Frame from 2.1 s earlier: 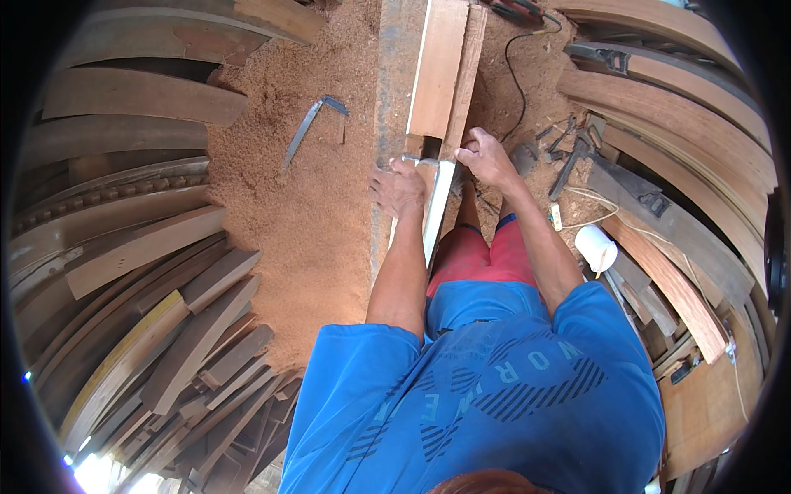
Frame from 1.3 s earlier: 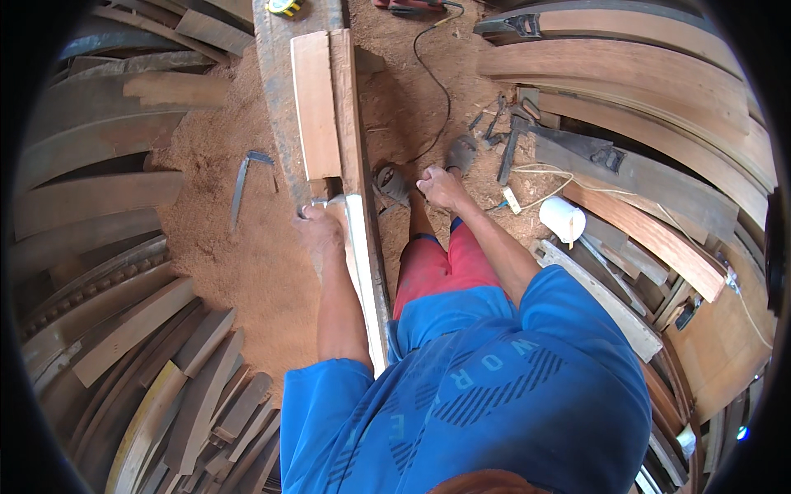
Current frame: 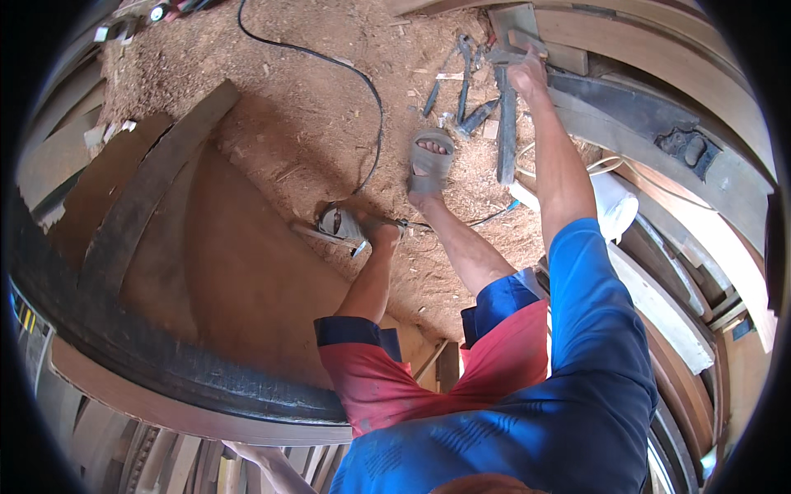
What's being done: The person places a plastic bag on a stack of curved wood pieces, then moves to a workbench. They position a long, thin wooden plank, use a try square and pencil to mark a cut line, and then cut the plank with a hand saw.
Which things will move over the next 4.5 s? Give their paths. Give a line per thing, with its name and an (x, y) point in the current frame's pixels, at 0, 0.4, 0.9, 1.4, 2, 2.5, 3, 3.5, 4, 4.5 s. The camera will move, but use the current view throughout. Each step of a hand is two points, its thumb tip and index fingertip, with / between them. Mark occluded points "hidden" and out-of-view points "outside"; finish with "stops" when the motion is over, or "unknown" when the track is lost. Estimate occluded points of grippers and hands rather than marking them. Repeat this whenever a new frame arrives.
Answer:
metal try square with black handle: (182, 326) (182, 326) (182, 326) (182, 326) (182, 326) (191, 313) (194, 320) (206, 418) (256, 420) (247, 436)
black pencil: hidden hidden (512, 43) (429, 111) (98, 367) (101, 356) (101, 352) (90, 316) (125, 423) (258, 428)
left hand: (223, 424)/(225, 409) (223, 426)/(227, 413) (236, 430)/(239, 417) (242, 413)/(249, 399) (249, 399)/(246, 385) (192, 287)/(203, 286) (191, 292)/(197, 289) (231, 437)/(228, 428) (247, 410)/(242, 399) (293, 417)/(245, 416)
right hand: (509, 65)/(518, 47) (527, 75)/(528, 63) (507, 65)/(508, 51) (422, 135)/(412, 103) (107, 371)/(88, 363) (109, 362)/(95, 356) (109, 357)/(95, 353) (103, 325)/(88, 313) (140, 434)/(131, 409) (279, 431)/(247, 430)

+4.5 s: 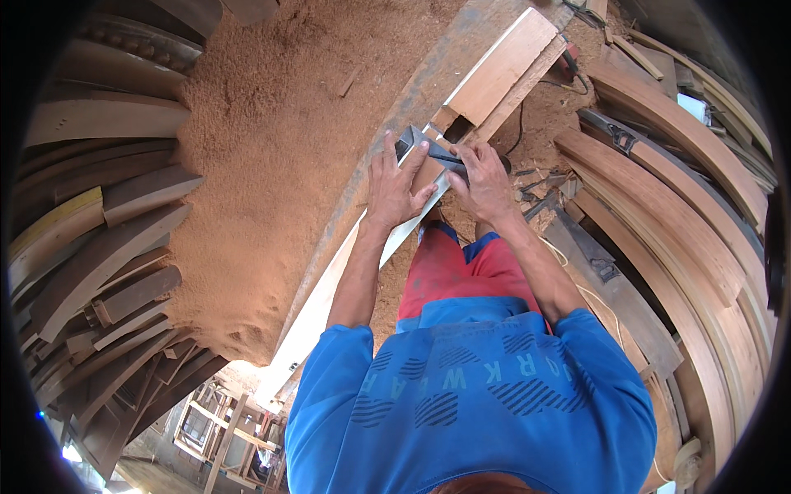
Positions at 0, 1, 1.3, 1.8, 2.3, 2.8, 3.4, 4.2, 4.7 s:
metal try square with black handle: (434, 149) (429, 136) (429, 135) (441, 143) (436, 142) (437, 143) (435, 141) (455, 138) (449, 118)
black pencil: (446, 158) (448, 154) (449, 153) (482, 143) (464, 141) (460, 136) (465, 139) (491, 130) (474, 141)
left hand: (432, 186)/(426, 143) (433, 189)/(436, 149) (434, 188)/(434, 149) (433, 186)/(434, 148) (433, 185)/(436, 145) (433, 187)/(435, 146) (433, 186)/(435, 146) (441, 181)/(440, 140) (444, 163)/(439, 123)
right hand: (454, 176)/(456, 148) (459, 168)/(459, 149) (460, 168)/(459, 149) (468, 144)/(465, 133) (450, 142)/(445, 130) (448, 136)/(443, 126) (450, 139)/(445, 131) (492, 146)/(496, 134) (482, 159)/(485, 137)

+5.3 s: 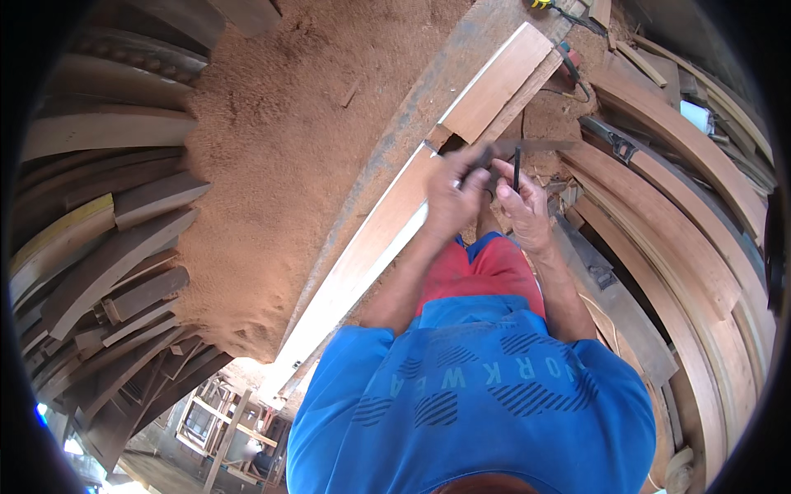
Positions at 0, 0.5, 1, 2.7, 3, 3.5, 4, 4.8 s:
metal try square with black handle: (509, 147) (624, 130) (427, 51) (464, 75) (456, 89) (454, 102) (455, 106) (455, 109)
black pencil: (517, 169) (590, 164) (523, 51) (491, 86) (470, 112) (444, 115) (444, 122) (447, 122)
left hand: (484, 175)/(480, 156) (460, 175)/(427, 141) (469, 176)/(446, 144) (530, 96)/(508, 100) (516, 110)/(516, 114) (500, 110)/(510, 115) stops
right hand: (500, 186)/(501, 172) (594, 150)/(592, 143) (504, 63)/(504, 65) (502, 103)/(492, 80) (491, 114)/(476, 104) (461, 102)/(438, 106) (460, 105)/(436, 110) (456, 107)/(439, 111)

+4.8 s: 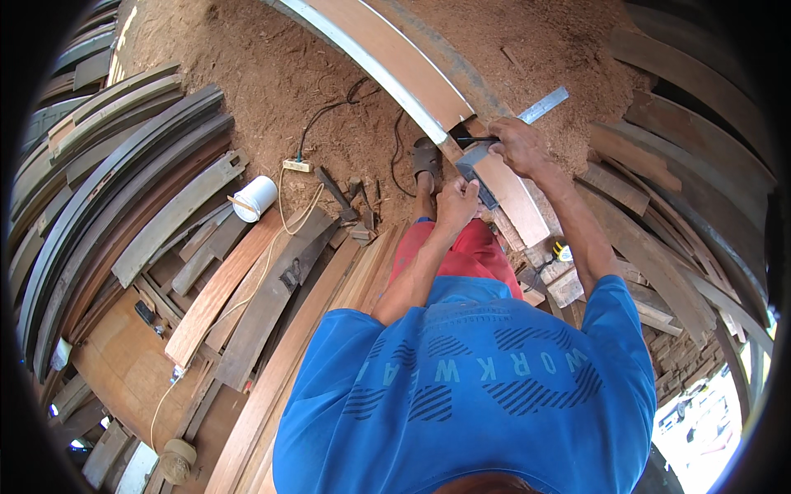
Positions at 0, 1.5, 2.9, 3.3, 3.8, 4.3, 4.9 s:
black pencil: (481, 138) (479, 134) (507, 125) (518, 120) (504, 130) (502, 126) (524, 114)
right hand: (493, 151)/(493, 135) (495, 149)/(492, 132) (493, 133)/(495, 133) (503, 128)/(504, 128) (484, 141)/(485, 141) (487, 135)/(489, 132) (514, 119)/(514, 120)

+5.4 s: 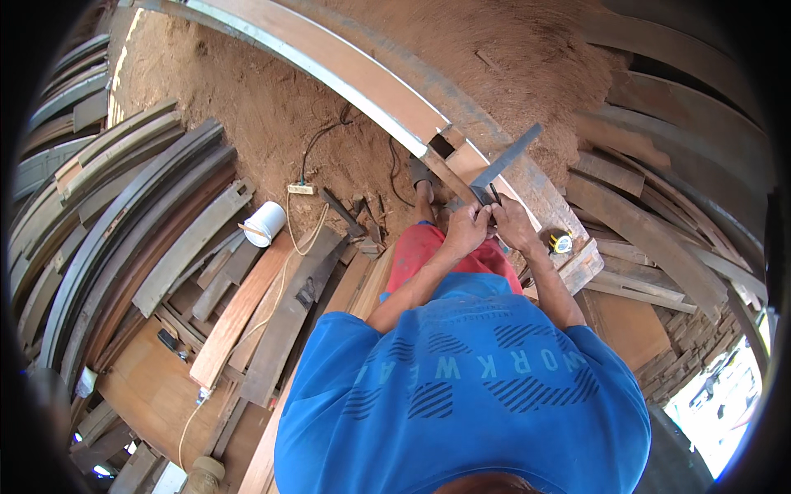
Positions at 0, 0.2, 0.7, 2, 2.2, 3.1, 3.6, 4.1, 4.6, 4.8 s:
metal try square with black handle: (499, 165) (506, 163) (515, 158) (524, 184) (527, 202) (428, 257) (409, 254) (373, 222) (348, 245) (346, 251)
left hand: (488, 210)/(490, 216) (488, 219)/(485, 220) (412, 145)/(398, 101) (428, 148)/(439, 118) (425, 143)/(440, 117) (421, 125)/(431, 102) (419, 118)/(427, 94) (431, 119)/(435, 92) stops
right hand: (495, 205)/(493, 203) (499, 205)/(499, 202) (491, 205)/(495, 198) (493, 209)/(498, 204) (488, 216)/(492, 214) (412, 260)/(407, 261) (396, 257)/(391, 257) (362, 216)/(355, 216) (335, 236)/(330, 236) (337, 244)/(331, 240)

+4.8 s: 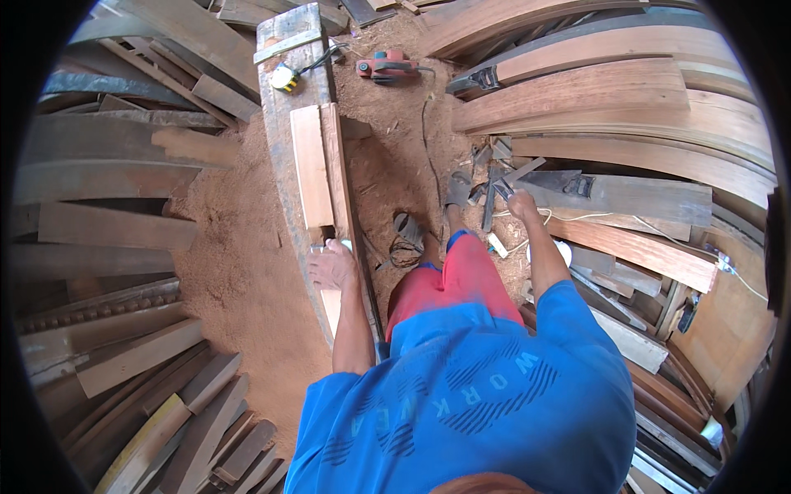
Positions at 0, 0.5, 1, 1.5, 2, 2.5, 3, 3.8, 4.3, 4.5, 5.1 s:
metal try square with black handle: (514, 177) (493, 175) (481, 150) (481, 150) (481, 150) (481, 150) (481, 150) hidden hidden hidden hidden
long notched wooden plank: (332, 269) (332, 269) (332, 269) (330, 277) (332, 293) (326, 307) (330, 311) stops
hand saw with dark handle: (557, 182) (557, 182) (557, 182) (538, 182) (489, 210) (423, 174) (400, 117) (307, 251) stops
left hand: (331, 243)/(313, 257) (315, 257)/(303, 270) (305, 268)/(300, 275) (334, 259)/(295, 262) (358, 250)/(312, 235) (340, 242)/(296, 238) (298, 236)/(292, 233) (295, 231)/(291, 227) stops
right hand: (508, 196)/(510, 203) (500, 185)/(510, 180) (579, 212)/(593, 210) (563, 201)/(570, 207) (524, 206)/(526, 207) (494, 152)/(486, 165) (460, 145)/(449, 123) (389, 222)/(375, 197) (383, 225)/(369, 203) (375, 225)/(361, 205) (362, 225)/(349, 207)

